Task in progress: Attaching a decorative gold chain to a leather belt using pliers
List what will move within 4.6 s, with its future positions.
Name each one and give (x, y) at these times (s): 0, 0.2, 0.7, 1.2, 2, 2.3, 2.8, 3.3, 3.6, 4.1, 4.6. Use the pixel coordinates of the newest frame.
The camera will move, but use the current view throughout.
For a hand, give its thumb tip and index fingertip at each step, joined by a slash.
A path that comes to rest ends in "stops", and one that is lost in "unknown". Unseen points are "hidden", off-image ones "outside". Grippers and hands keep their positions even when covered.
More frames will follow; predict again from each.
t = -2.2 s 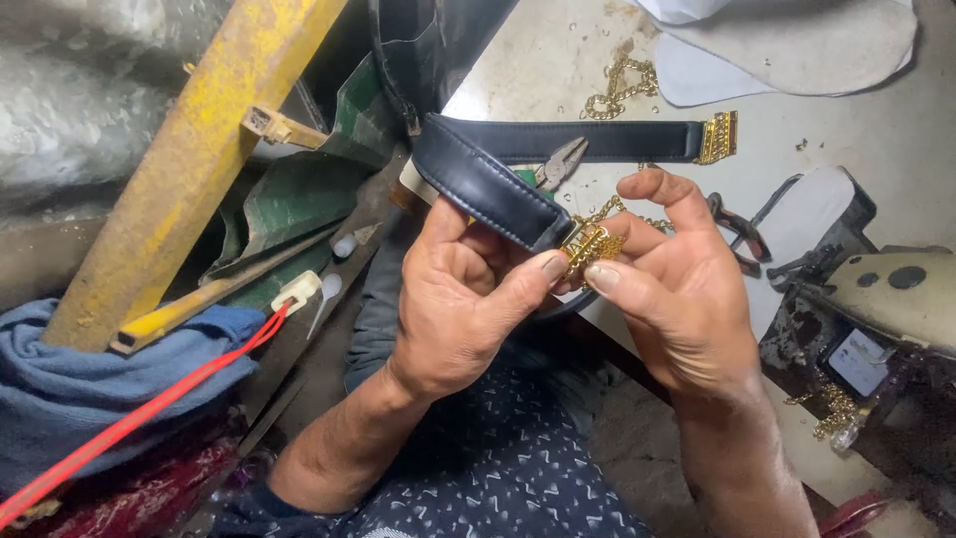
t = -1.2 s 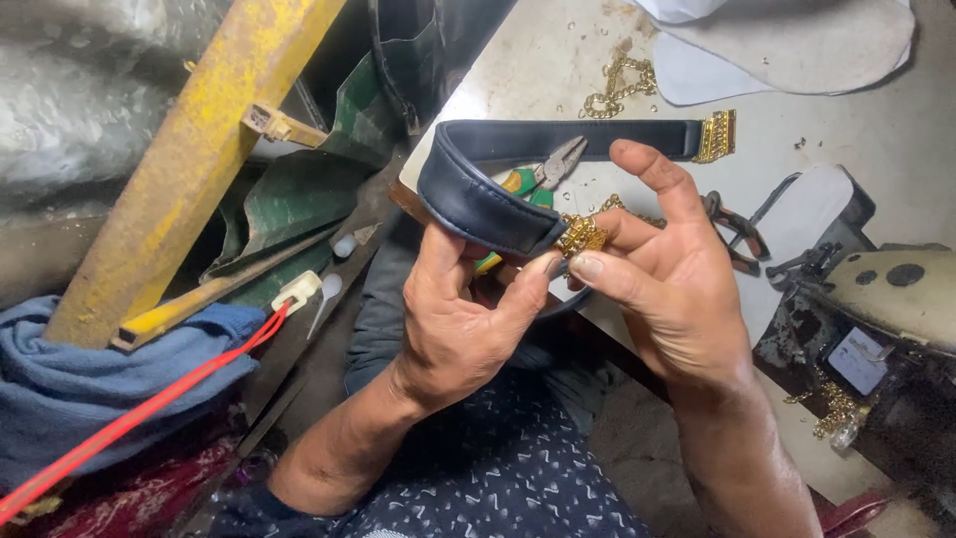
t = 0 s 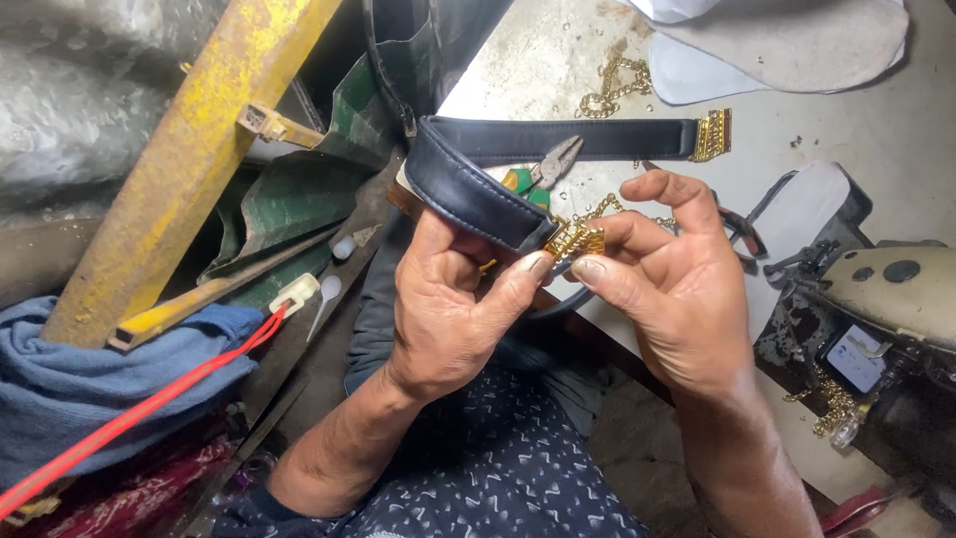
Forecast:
black leather belt with gold chain ends: (456, 179) (456, 180) (458, 209) (448, 182) (447, 164) (433, 96) (452, 54) (453, 48) (450, 65) (459, 100) (461, 107)
left hand: (545, 268)/(512, 198) (546, 266)/(512, 196) (554, 276)/(501, 230) (542, 256)/(520, 206) (533, 231)/(499, 168) (518, 160)/(488, 118) (538, 118)/(509, 66) (538, 113)/(507, 65) (546, 120)/(528, 79) (583, 134)/(571, 122) (579, 146)/(547, 113)
right hand: (585, 265)/(630, 194) (586, 269)/(623, 194) (583, 260)/(610, 201) (584, 259)/(605, 177) (582, 243)/(597, 214) (578, 177)/(591, 145) (608, 131)/(619, 99) (608, 134)/(617, 99) (614, 140)/(617, 100) (629, 144)/(630, 118) (628, 143)/(629, 129)

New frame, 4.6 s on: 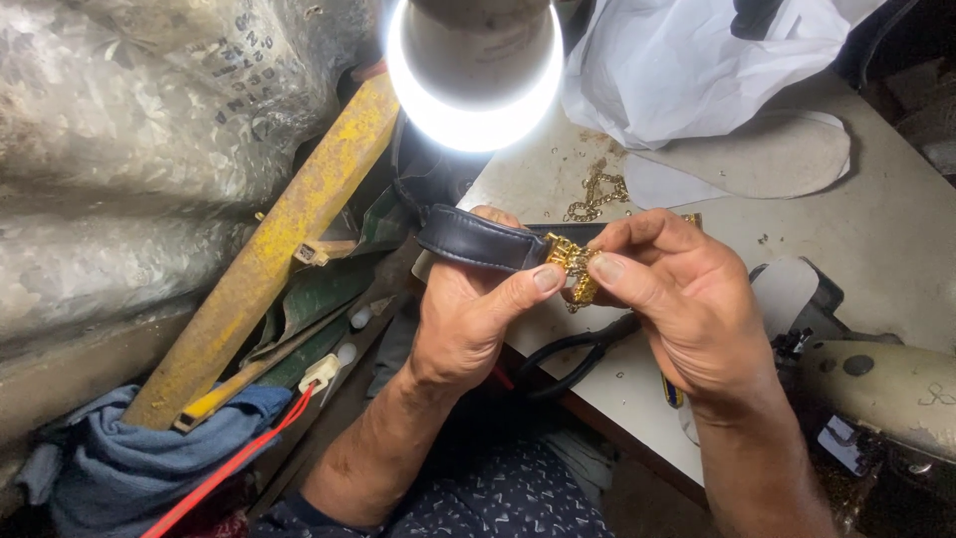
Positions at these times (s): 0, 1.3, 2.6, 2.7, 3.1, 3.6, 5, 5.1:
black leather belt with gold chain ends: (463, 236) (468, 235) (463, 252) stops
left hand: (554, 272)/(530, 243) (560, 274)/(539, 201) (555, 308)/(532, 270) (553, 304)/(531, 268) (552, 304)/(527, 269) (560, 317)/(526, 263) (560, 304)/(521, 243) (558, 303)/(523, 244)
right hand: (598, 263)/(599, 251) (587, 285)/(598, 266) (585, 310)/(581, 292) (585, 310)/(576, 292) (585, 310)/(575, 289) (585, 313)/(580, 290) stops

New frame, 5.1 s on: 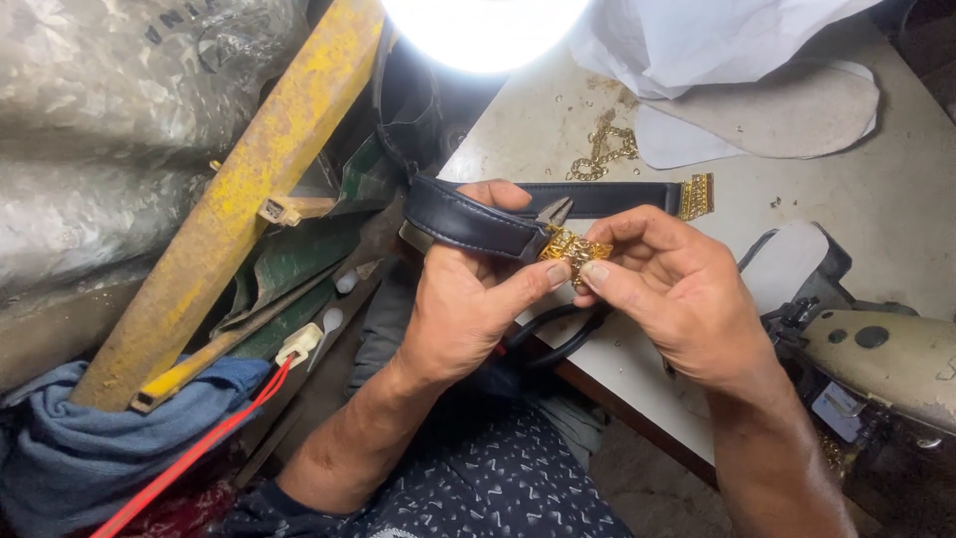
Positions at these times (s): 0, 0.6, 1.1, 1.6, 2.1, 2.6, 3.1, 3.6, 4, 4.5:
black leather belt with gold chain ends: (454, 217) (452, 212) (453, 201) (453, 210) (453, 210) (456, 227) (464, 246) (457, 269) (447, 283) (462, 275)
left hand: (561, 270)/(523, 203) (564, 270)/(536, 205) (560, 268)/(534, 229) (558, 277)/(532, 221) (557, 244)/(549, 212) (543, 402)/(551, 393) (579, 397)/(600, 371) (599, 421)/(580, 403) (585, 447)/(581, 418) (601, 425)/(607, 411)
right hand: (589, 276)/(588, 250) (588, 277)/(590, 250) (588, 285)/(588, 256) (587, 281)/(595, 259) (589, 271)/(599, 249) (607, 294)/(615, 271) (610, 352)/(609, 325) (620, 379)/(614, 346) (623, 394)/(610, 344) (619, 391)/(621, 345)

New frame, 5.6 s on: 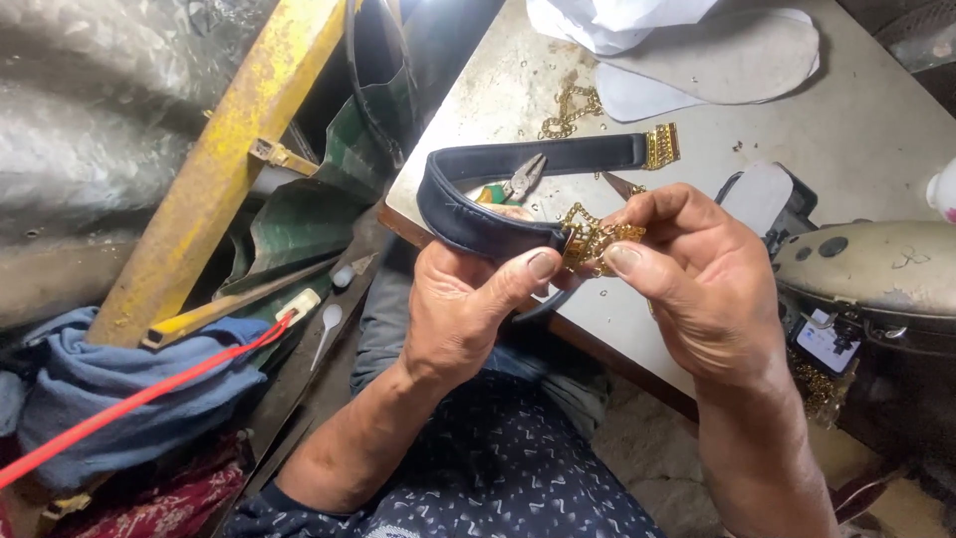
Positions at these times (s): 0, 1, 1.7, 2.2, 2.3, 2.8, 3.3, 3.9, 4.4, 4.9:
black leather belt with gold chain ends: (451, 206) (442, 208) (437, 211) (446, 180) (448, 179) (456, 171) (464, 159) (447, 149) (417, 156) (398, 170)
green and yellow handled pliers: (505, 194) (505, 194) (505, 194) (505, 194) (505, 194) (505, 194) (502, 209) (468, 231) (432, 315) (444, 316)
left hand: (551, 258)/(562, 235) (540, 244)/(549, 241) (538, 252)/(526, 216) (521, 254)/(512, 269) (514, 270)/(510, 283) (491, 259)/(483, 250) (508, 261)/(468, 236) (465, 252)/(448, 246) (434, 354)/(437, 397) (431, 359)/(470, 388)
right hand: (616, 251)/(625, 220) (600, 243)/(616, 214) (575, 262)/(585, 231) (586, 238)/(598, 206) (588, 235)/(598, 205) (603, 216)/(612, 191) (611, 195)/(619, 174) (584, 182)/(597, 157) (526, 197)/(525, 162) (495, 233)/(503, 194)

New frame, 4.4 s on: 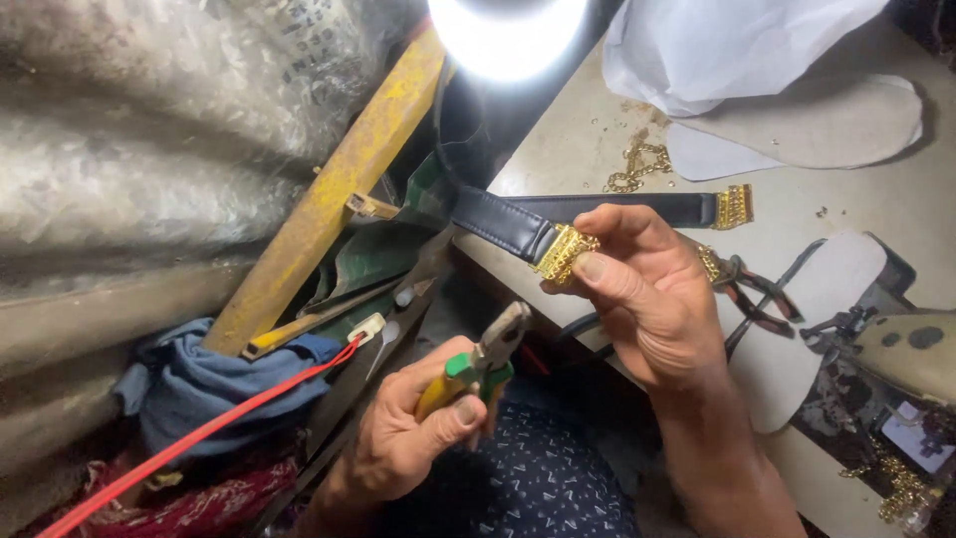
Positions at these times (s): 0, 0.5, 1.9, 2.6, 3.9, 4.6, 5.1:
black leather belt with gold chain ends: (484, 214) (466, 224) (459, 241) (461, 235) (469, 210) stops
green and yellow handled pliers: (481, 369) (488, 367) (497, 367) (520, 355) (523, 361) (531, 368) (530, 367)
left hand: (479, 403)/(478, 441) (476, 404)/(510, 436) (485, 410)/(506, 447) (507, 395)/(524, 430) (508, 400)/(523, 438) (520, 403)/(527, 444) (520, 398)/(530, 438)
right hand: (583, 260)/(584, 227) (549, 290)/(560, 253) (563, 311)/(576, 267) (584, 299)/(623, 215) (587, 303)/(635, 226) (600, 309)/(633, 237) (600, 312)/(633, 244)

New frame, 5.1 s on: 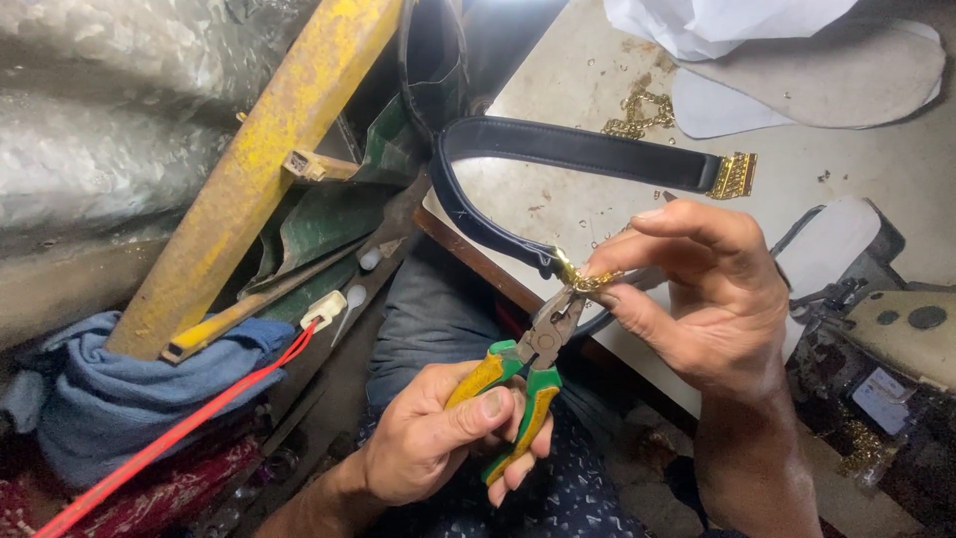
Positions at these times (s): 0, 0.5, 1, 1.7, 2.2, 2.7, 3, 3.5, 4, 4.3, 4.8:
black leather belt with gold chain ends: (447, 173) (444, 175) (480, 165) (545, 173) (556, 206) (549, 197) (536, 198) (408, 144) (461, 79) (465, 34) (466, 42)
green and yellow handled pliers: (524, 366) (526, 364) (483, 306) (554, 209) stops
left hand: (511, 398)/(520, 437) (514, 390)/(535, 424) (503, 346)/(489, 331) (595, 294)/(577, 288) (638, 299)/(671, 262) (611, 292)/(616, 266) (616, 291)/(611, 273) (558, 220)/(548, 206) (534, 175)/(554, 163) (508, 126)/(513, 115) (538, 133)/(542, 129)
right hand: (602, 298)/(648, 222) (602, 292)/(651, 222) (640, 268)/(684, 187) (742, 244)/(744, 205) (726, 270)/(723, 240) (676, 269)/(662, 266) (674, 254)/(663, 268) (607, 170)/(608, 178) (586, 120)/(579, 131) (569, 111)/(553, 98) (584, 111)/(578, 112)

